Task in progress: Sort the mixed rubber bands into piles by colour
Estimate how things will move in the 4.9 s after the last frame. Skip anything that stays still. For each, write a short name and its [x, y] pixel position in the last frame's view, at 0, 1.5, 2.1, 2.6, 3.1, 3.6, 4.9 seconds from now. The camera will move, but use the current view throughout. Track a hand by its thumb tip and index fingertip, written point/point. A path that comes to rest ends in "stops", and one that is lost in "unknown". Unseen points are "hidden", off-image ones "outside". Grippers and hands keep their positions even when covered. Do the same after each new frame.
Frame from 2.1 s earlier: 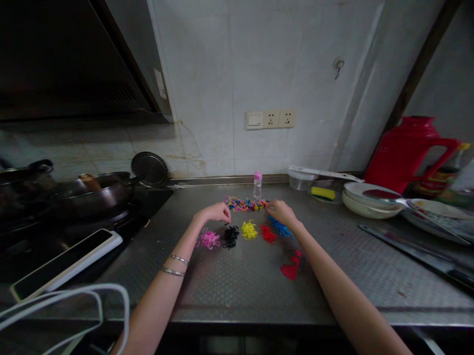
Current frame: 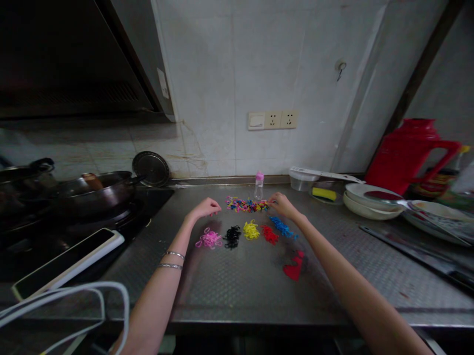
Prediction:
yellow rubber band: hidden hidden hidden [233, 209] [249, 225] hidden hidden
left hand: [221, 210]/[220, 214] [241, 212]/[240, 214] [238, 210]/[237, 213] [234, 210]/[234, 213] [247, 226]/[250, 228] [238, 212]/[240, 214] [231, 211]/[232, 213]
right hand: [269, 204]/[268, 204] [269, 210]/[267, 210] [271, 211]/[268, 211] [272, 211]/[269, 211] [275, 211]/[271, 211] [271, 210]/[269, 210] [280, 212]/[281, 217]

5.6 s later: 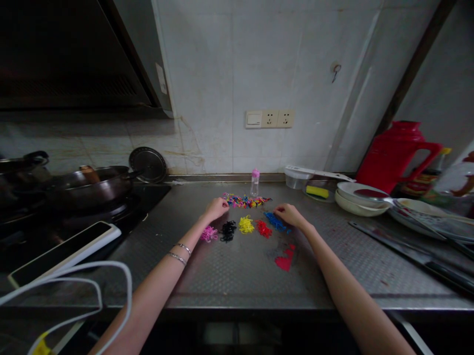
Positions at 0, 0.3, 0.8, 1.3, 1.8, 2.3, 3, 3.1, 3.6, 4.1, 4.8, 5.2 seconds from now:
pink rubber band: hidden hidden [234, 205] [223, 206] [206, 223] hidden hidden hidden hidden hidden hidden hidden
pink rubber band: hidden hidden hidden hidden hidden hidden hidden [232, 204] [233, 201] [210, 220] hidden hidden
left hand: [229, 208]/[230, 208] [234, 208]/[235, 208] [235, 204]/[235, 206] [224, 206]/[223, 208] [207, 223]/[207, 223] [205, 215]/[206, 216] [208, 211]/[209, 211] [209, 211]/[209, 211] [208, 210]/[208, 211] [207, 209]/[208, 210] [206, 208]/[209, 208] [212, 205]/[213, 206]
right hand: [275, 212]/[274, 215] [276, 212]/[274, 215] [275, 212]/[274, 214] [275, 212]/[273, 214] [275, 212]/[273, 214] [255, 205]/[251, 205] [235, 206]/[234, 206] [235, 206]/[234, 206] [234, 203]/[233, 203] [213, 220]/[210, 220] [267, 203]/[262, 201] [283, 208]/[280, 205]

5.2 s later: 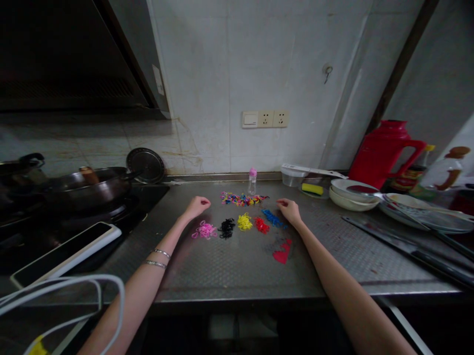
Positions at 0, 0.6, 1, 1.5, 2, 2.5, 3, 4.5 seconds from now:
pink rubber band: hidden hidden [223, 201] [216, 209] [205, 221] hidden hidden hidden
left hand: [210, 204]/[212, 205] [222, 203]/[220, 204] [224, 203]/[223, 204] [215, 208]/[214, 210] [205, 220]/[205, 221] [206, 210]/[207, 211] [207, 203]/[208, 203] [205, 207]/[208, 207]
right hand: [280, 205]/[276, 202] [281, 207]/[276, 205] [280, 206]/[276, 205] [280, 206]/[276, 205] [280, 206]/[275, 205] [280, 206]/[276, 204] [267, 202]/[263, 201] [258, 199]/[256, 198]

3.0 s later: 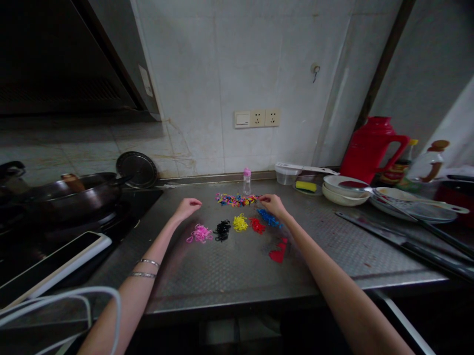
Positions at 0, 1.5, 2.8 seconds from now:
right hand: [262, 202]/[258, 201] [253, 199]/[251, 198] [252, 208]/[250, 208]

